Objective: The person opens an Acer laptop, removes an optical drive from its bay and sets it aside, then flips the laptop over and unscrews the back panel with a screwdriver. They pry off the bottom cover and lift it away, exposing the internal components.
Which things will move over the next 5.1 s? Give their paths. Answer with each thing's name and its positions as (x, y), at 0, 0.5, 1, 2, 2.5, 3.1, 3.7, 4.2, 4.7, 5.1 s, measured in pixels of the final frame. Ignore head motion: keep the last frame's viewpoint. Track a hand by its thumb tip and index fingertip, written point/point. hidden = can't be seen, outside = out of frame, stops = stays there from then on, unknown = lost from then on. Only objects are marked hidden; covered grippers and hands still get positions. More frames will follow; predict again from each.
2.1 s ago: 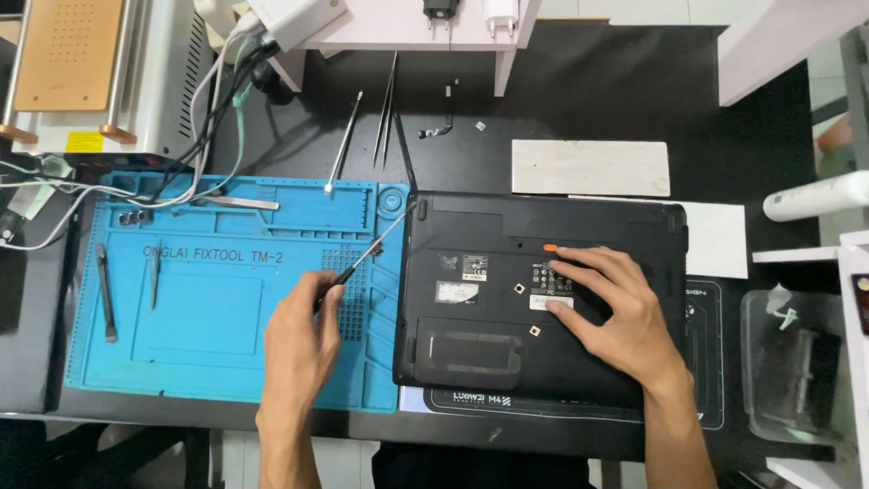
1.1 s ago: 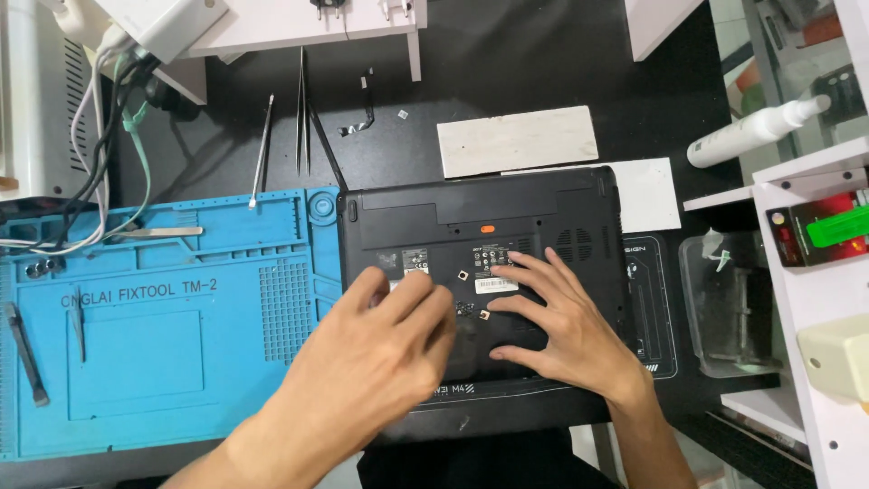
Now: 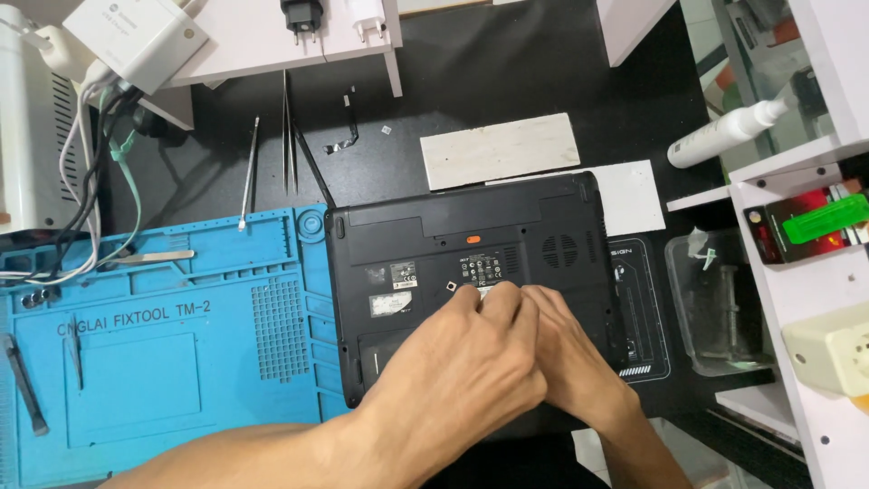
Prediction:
black-handled screwdriver: hidden hidden hidden hidden hidden (473, 321) (473, 324) (451, 324) (361, 327) (340, 333)
left hand: (488, 365)/(459, 358) (482, 365)/(470, 332) (489, 370)/(478, 333) (470, 359)/(459, 340) (432, 351)/(448, 308) (413, 362)/(433, 322) (411, 353)/(440, 316) (389, 359)/(412, 323) (301, 386)/(335, 325) (281, 404)/(307, 346)
right hand: (499, 353)/(492, 316) (497, 354)/(492, 321) (495, 353)/(490, 313) (484, 346)/(485, 308) (483, 347)/(486, 311) (486, 338)/(489, 326) (478, 333)/(482, 324) (454, 335)/(460, 322) (427, 355)/(431, 309) (406, 381)/(400, 329)

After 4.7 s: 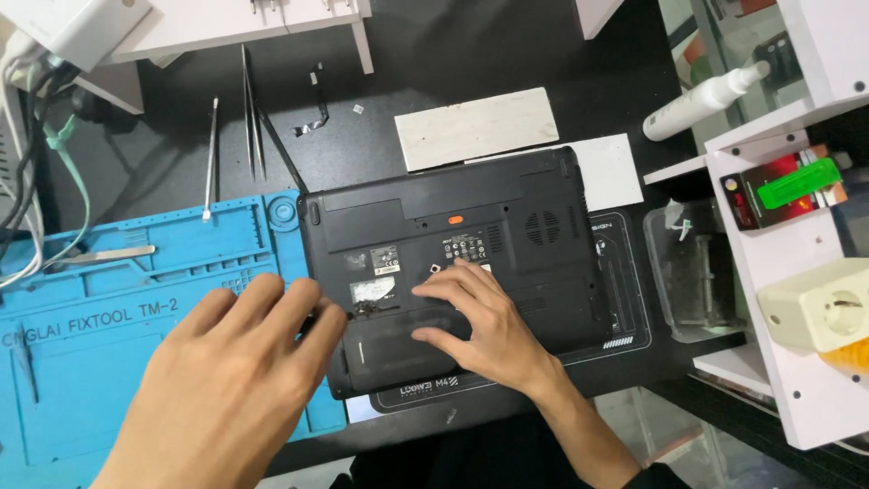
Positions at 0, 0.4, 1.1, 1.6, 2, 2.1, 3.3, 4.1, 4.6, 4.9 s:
black-handled screwdriver: (348, 314) (325, 321) hidden hidden hidden hidden hidden (416, 327) (485, 291) (533, 278)
left hand: (286, 378)/(320, 313) (266, 398)/(291, 336) (304, 390)/(308, 351) (312, 384)/(313, 355) (309, 381)/(298, 354) (303, 376)/(294, 355) (296, 384)/(291, 349) (367, 368)/(377, 333) (422, 322)/(458, 281) (498, 296)/(503, 269)
right hand: (417, 340)/(420, 293) (396, 368)/(388, 315) (381, 382)/(371, 322) (378, 383)/(367, 326) (376, 386)/(368, 329) (375, 386)/(367, 329) (374, 389)/(365, 333) (454, 336)/(450, 323) (529, 307)/(532, 292) (554, 288)/(563, 274)

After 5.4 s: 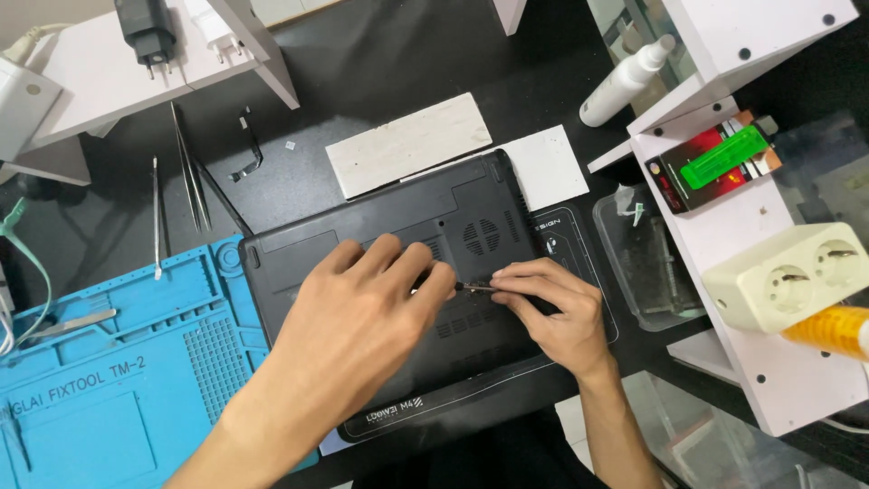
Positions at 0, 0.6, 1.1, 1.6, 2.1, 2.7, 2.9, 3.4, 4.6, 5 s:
black-handled screwdriver: (459, 287) (453, 282) (506, 269) (513, 283) (471, 289) (459, 291) (454, 289) (436, 295) hidden hidden
left hand: (416, 310)/(426, 283) (404, 307)/(419, 279) (469, 284)/(454, 279) (480, 297)/(475, 286) (439, 298)/(431, 296) (428, 301)/(420, 298) (422, 298)/(412, 299) (391, 323)/(405, 285) (518, 329)/(504, 308) (515, 327)/(502, 307)
right hand: (499, 296)/(497, 278) (541, 281)/(536, 264) (585, 282)/(583, 258) (596, 286)/(604, 260) (500, 307)/(511, 271) (479, 304)/(488, 278) (485, 312)/(492, 270) (515, 333)/(526, 275) (523, 323)/(529, 271) (517, 325)/(526, 278)

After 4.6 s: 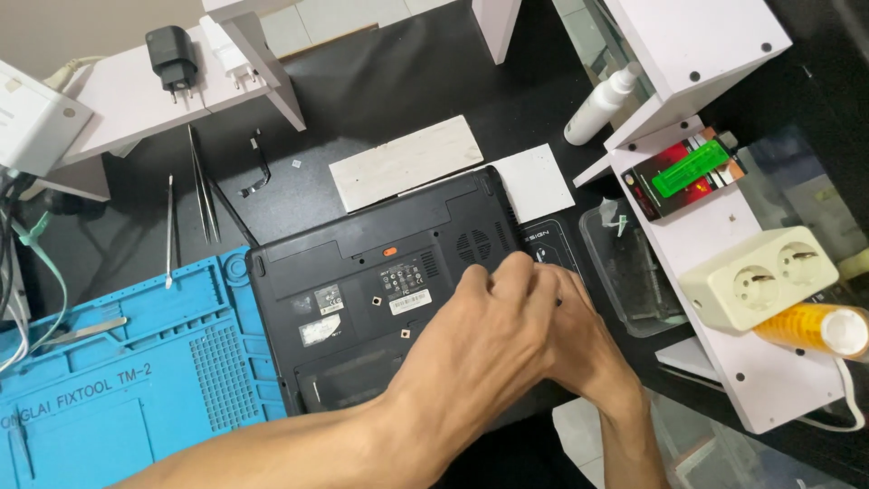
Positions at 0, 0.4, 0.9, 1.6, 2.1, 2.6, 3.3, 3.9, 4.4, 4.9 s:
black-handled screwdriver: hidden hidden hidden hidden hidden (397, 311) (343, 340) (223, 379) (199, 402) (197, 401)
left hand: (503, 328)/(489, 309) (500, 327)/(488, 309) (505, 317)/(487, 307) (494, 321)/(478, 302) (458, 306)/(445, 294) (372, 324)/(358, 303) (309, 361)/(297, 347) (193, 411)/(189, 408) (189, 434)/(186, 437) (213, 425)/(193, 420)
right hand: (513, 330)/(518, 280) (507, 331)/(514, 286) (509, 330)/(522, 280) (509, 324)/(516, 278) (502, 344)/(509, 295) (472, 324)/(468, 315) (402, 335)/(402, 327) (375, 364)/(367, 305) (453, 391)/(455, 317) (511, 375)/(532, 306)

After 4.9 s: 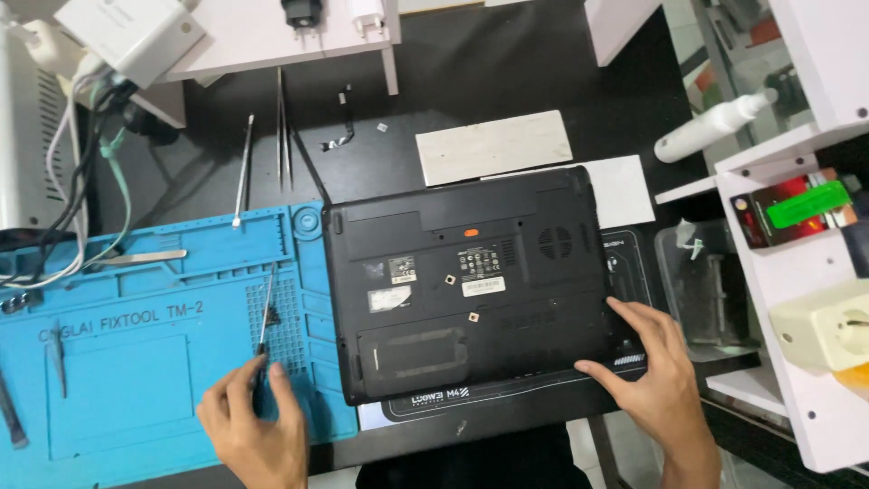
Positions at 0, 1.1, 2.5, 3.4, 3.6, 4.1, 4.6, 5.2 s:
thin metal pry tool: (243, 170) (243, 170) (243, 170) (243, 170) (243, 170) (249, 169) (238, 167) (398, 288)
left hand: (281, 367)/(263, 359) (384, 368)/(353, 335) (384, 373)/(368, 335) (383, 373)/(374, 334) (380, 367)/(372, 330) (247, 212)/(227, 200) (235, 200)/(227, 209) (434, 312)/(435, 311)
right hand: (580, 365)/(614, 301) (569, 361)/(600, 317) (553, 360)/(567, 300) (477, 372)/(472, 325) (475, 370)/(470, 322) (458, 367)/(449, 308) (459, 366)/(453, 306) (487, 360)/(491, 297)

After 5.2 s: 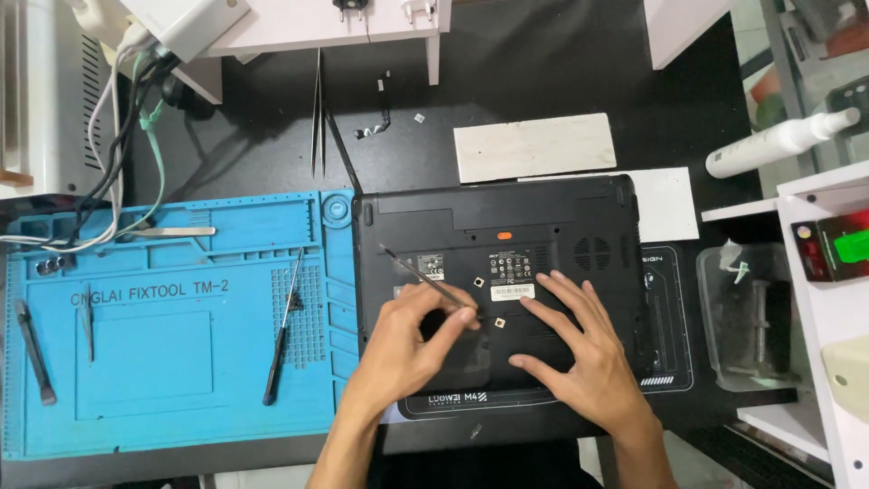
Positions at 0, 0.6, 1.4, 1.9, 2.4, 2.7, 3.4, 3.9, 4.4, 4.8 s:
thin metal pry tool: (428, 283) (469, 285) (478, 294) (509, 344) (508, 362) (487, 266) (505, 252) (429, 212) (263, 174) (272, 180)
black laptop bottom cover panel: (500, 353) (500, 353) (500, 353) (500, 353) (500, 353) (500, 353) (506, 354) (506, 352) (499, 352) (507, 390)
left hand: (467, 312)/(467, 310) (497, 315)/(491, 316) (503, 320)/(503, 312) (499, 345)/(499, 331) (497, 350)/(505, 330) (508, 294)/(500, 293) (515, 288)/(503, 300) (443, 248)/(433, 258) (268, 200)/(259, 209) (281, 221)/(264, 232)
right hand: (514, 365)/(524, 301) (514, 365)/(526, 306) (522, 318)/(520, 301) (543, 325)/(537, 307) (539, 330)/(535, 309) (538, 330)/(535, 309) (507, 382)/(522, 307) (501, 390)/(514, 307) (503, 386)/(510, 317) (549, 411)/(544, 387)

